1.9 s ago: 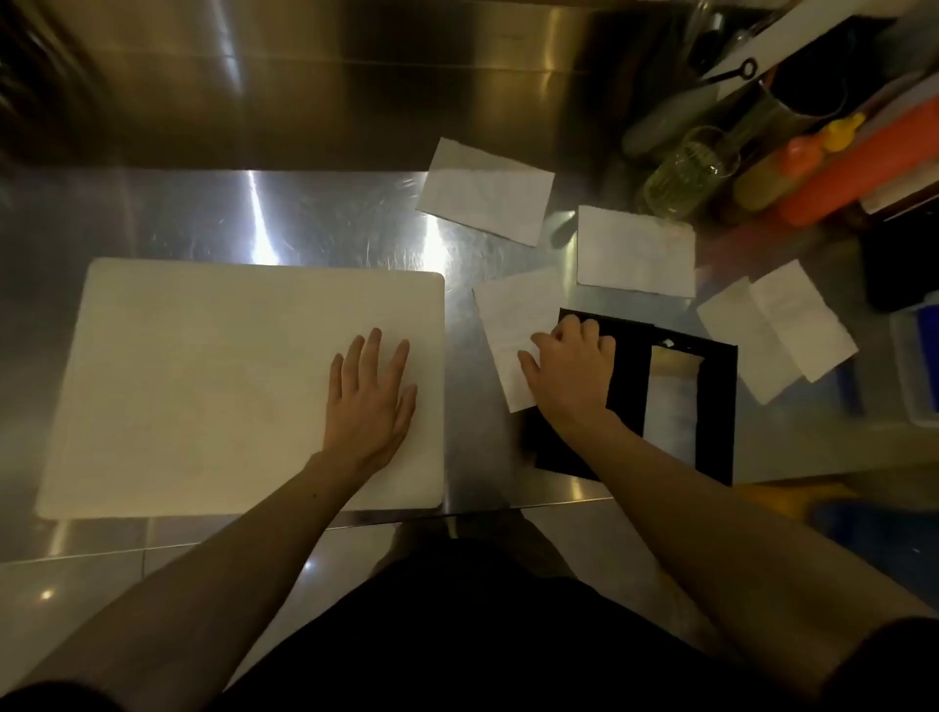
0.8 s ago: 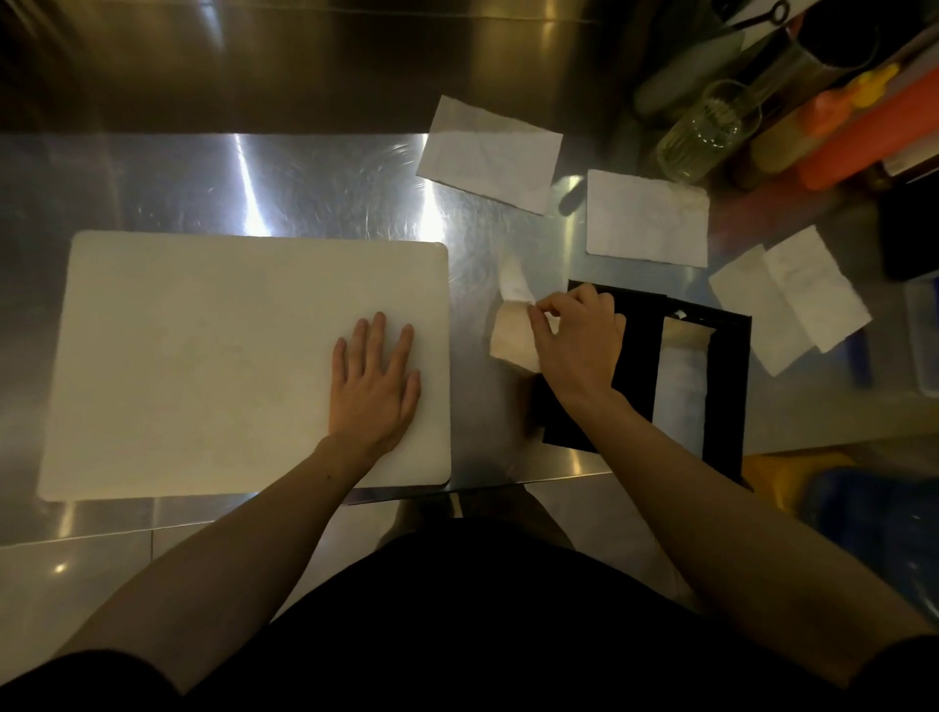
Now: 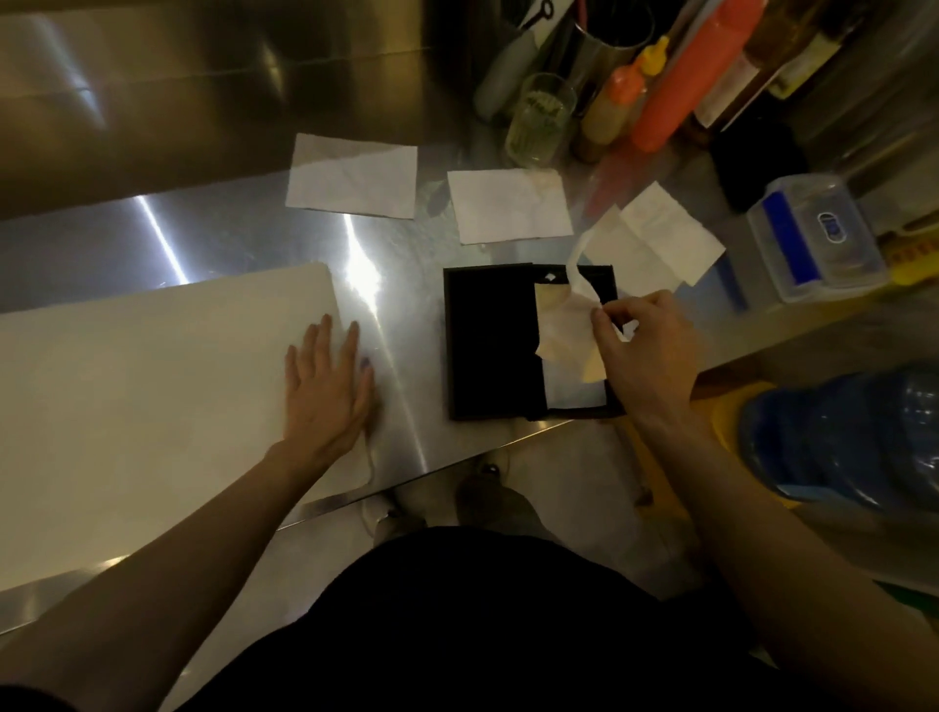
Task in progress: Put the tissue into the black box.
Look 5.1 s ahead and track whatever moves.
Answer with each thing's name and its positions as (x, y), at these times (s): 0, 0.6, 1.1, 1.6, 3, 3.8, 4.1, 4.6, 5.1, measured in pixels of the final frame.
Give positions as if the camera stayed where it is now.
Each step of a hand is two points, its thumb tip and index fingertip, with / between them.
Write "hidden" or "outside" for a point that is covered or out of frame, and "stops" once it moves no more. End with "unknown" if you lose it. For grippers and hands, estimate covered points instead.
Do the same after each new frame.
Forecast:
white paper tissue: (575, 317) (567, 327) (556, 328) (558, 339) (564, 349) (564, 349) (564, 349) (564, 349) hidden
white paper tissue: (672, 233) (672, 233) (672, 233) (672, 233) (672, 233) (658, 221) (682, 213) (642, 264) (569, 322)
left hand: (376, 363)/(360, 322) (517, 331)/(503, 291) stops
right hand: (598, 307)/(604, 306) (578, 343)/(593, 348) (551, 356)/(554, 309) (538, 352)/(550, 301) (675, 245)/(680, 240) (680, 221)/(680, 228) (702, 209)/(698, 214) (666, 265)/(662, 264) (575, 333)/(586, 329)

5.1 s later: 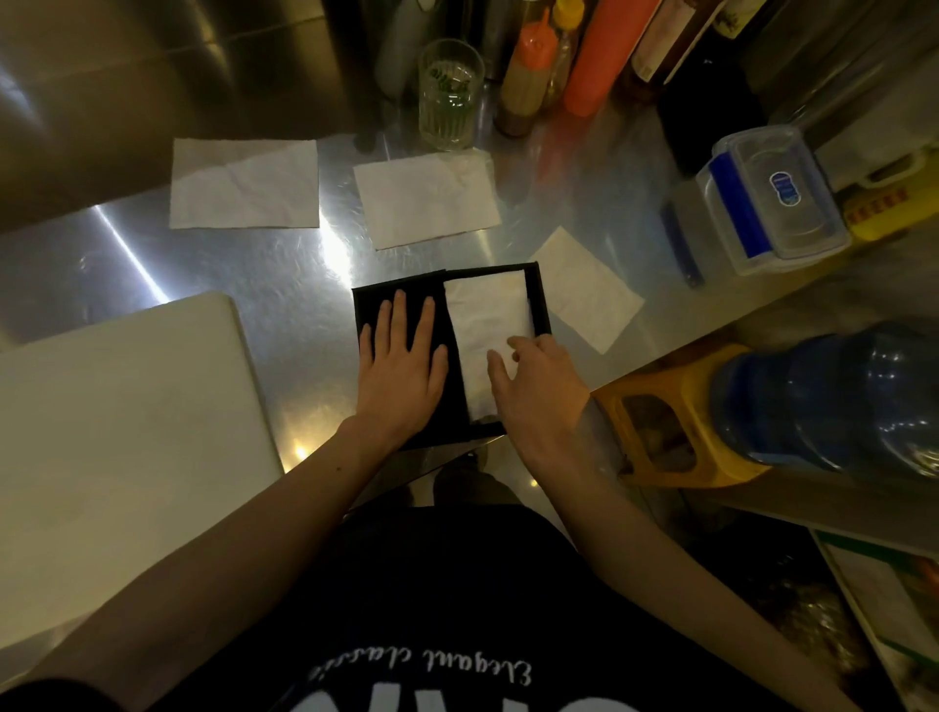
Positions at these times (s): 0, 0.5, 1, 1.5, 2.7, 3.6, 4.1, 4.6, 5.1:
white paper tissue: (489, 335) (491, 343) (489, 359) (489, 359) (489, 359) hidden hidden hidden hidden
white paper tissue: (587, 289) (587, 289) (587, 289) (587, 289) (519, 309) (491, 345) (493, 372) stops
right hand: (495, 348)/(511, 338) (466, 353)/(474, 309) (502, 312)/(511, 277) (582, 297)/(587, 285) (551, 305)/(546, 307) (469, 356)/(481, 309) (488, 281)/(489, 250) (450, 200)/(447, 187) (435, 197)/(432, 197)

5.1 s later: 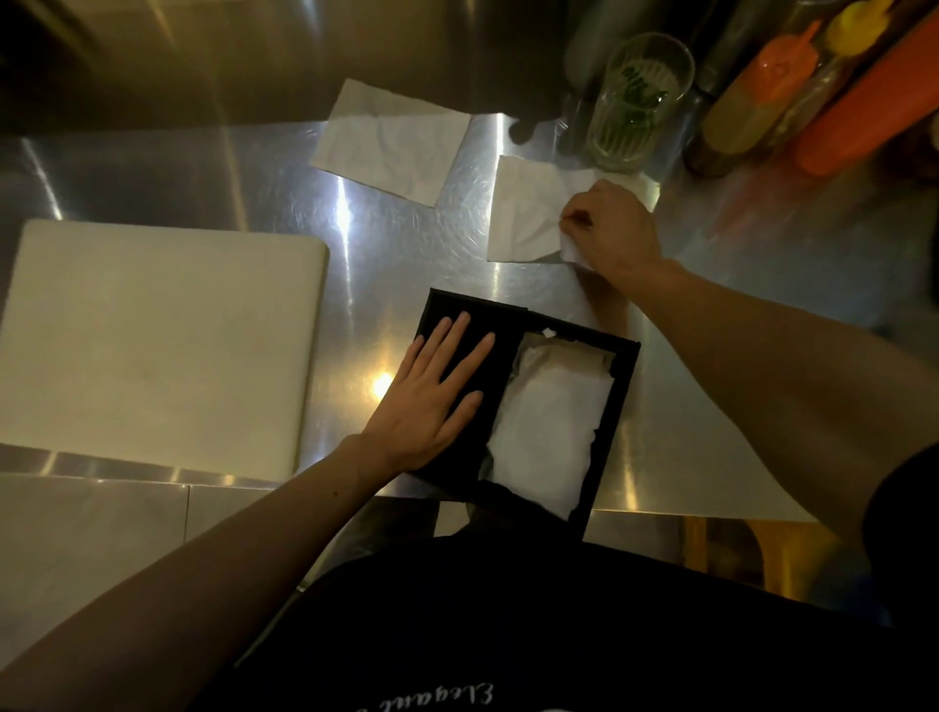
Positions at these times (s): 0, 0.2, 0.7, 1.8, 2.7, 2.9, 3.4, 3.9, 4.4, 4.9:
white paper tissue: (549, 211) (553, 232) (562, 342) (566, 396) (569, 413) stops
white paper tissue: (392, 141) (392, 141) (392, 141) (392, 141) (392, 141) (392, 141) (392, 141) (376, 146) (394, 162) (524, 263)
left hand: (476, 388)/(482, 333) (475, 389)/(481, 334) (474, 388)/(484, 334) (474, 392)/(485, 334) (459, 395)/(465, 339) (462, 387)/(463, 332) (468, 347)/(458, 298) (472, 334)/(463, 287) stops
right hand: (566, 219)/(565, 216) (578, 222)/(575, 223) (592, 379)/(586, 380) (509, 405)/(539, 361) (457, 241)/(465, 211) (429, 203)/(437, 178) (406, 154)/(412, 133) (387, 140)/(400, 127) (412, 142)/(416, 145) (558, 263)/(559, 259)

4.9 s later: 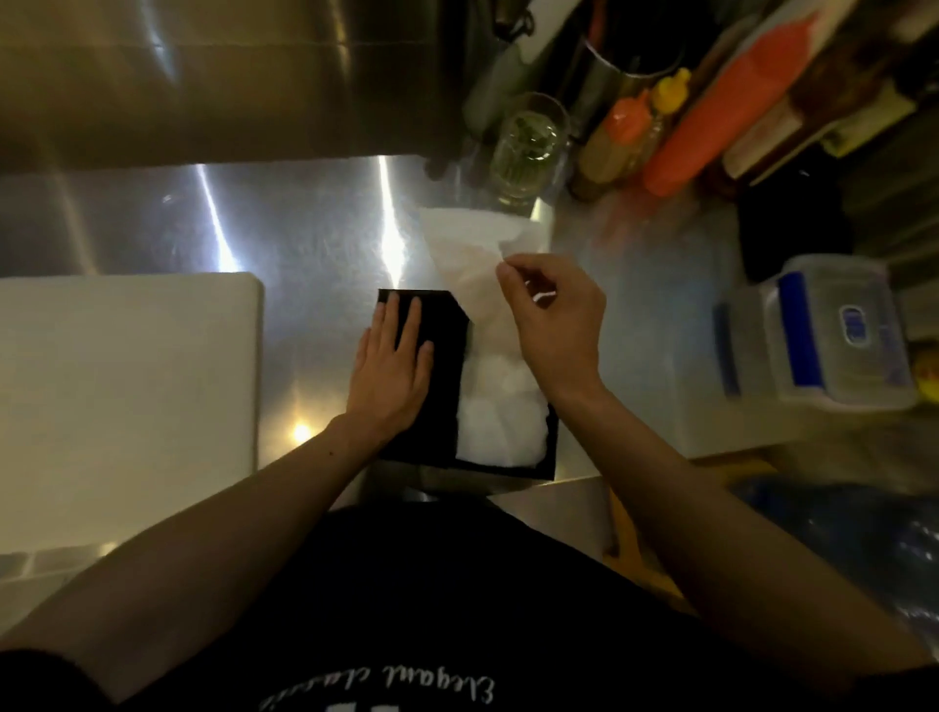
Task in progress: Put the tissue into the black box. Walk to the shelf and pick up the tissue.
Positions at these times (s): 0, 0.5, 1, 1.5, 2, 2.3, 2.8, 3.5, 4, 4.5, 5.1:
white paper tissue: (477, 272) (508, 386) (510, 384) (505, 385) (505, 384) (510, 398) (510, 398) (510, 398) hidden hidden hidden
left hand: (425, 342)/(412, 300) (429, 342)/(415, 302) (429, 344)/(416, 303) (428, 345)/(416, 302) (435, 355)/(418, 305) (433, 370)/(421, 315) (346, 350)/(330, 296) outside outside outside unknown
right hand: (507, 268)/(507, 265) (511, 395)/(519, 389) (477, 381)/(497, 342) (468, 390)/(487, 341) (473, 385)/(495, 339) (481, 371)/(501, 329) (391, 287)/(400, 241) outside unknown

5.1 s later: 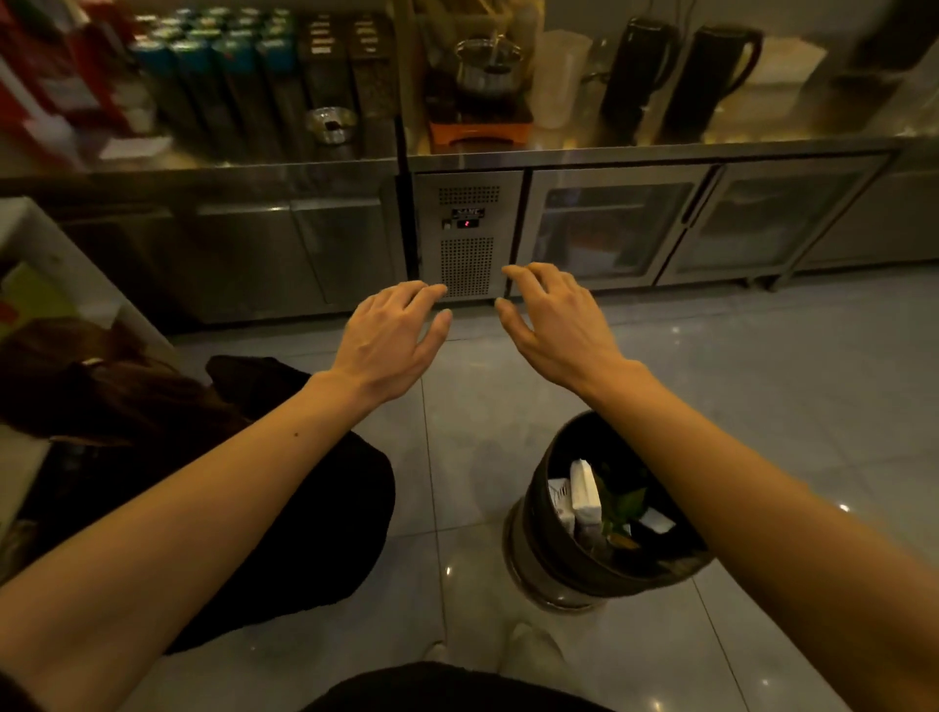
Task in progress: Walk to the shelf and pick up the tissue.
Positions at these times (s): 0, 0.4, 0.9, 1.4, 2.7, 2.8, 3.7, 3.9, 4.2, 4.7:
left hand: (445, 307)/(439, 287) (433, 233)/(420, 221) (355, 108)/(343, 104) outside outside outside outside outside outside outside
right hand: (503, 297)/(511, 265) (481, 211)/(480, 188) (396, 101)/(396, 81) outside outside outside outside outside stops

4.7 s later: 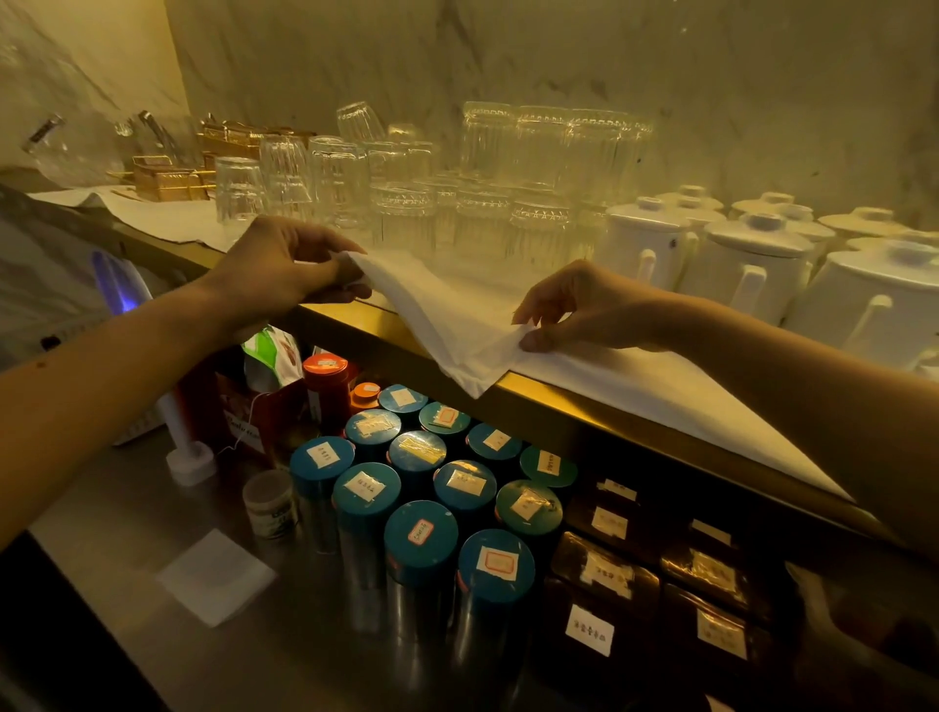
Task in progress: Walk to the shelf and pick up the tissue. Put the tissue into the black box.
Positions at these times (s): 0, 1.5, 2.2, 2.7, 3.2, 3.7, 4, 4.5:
white cloth-like napkin: (450, 316) (18, 399) hidden hidden hidden hidden hidden hidden
left hand: (356, 266)/(371, 254) outside unknown
right hand: (524, 340)/(510, 331) (225, 378)/(216, 365) unknown

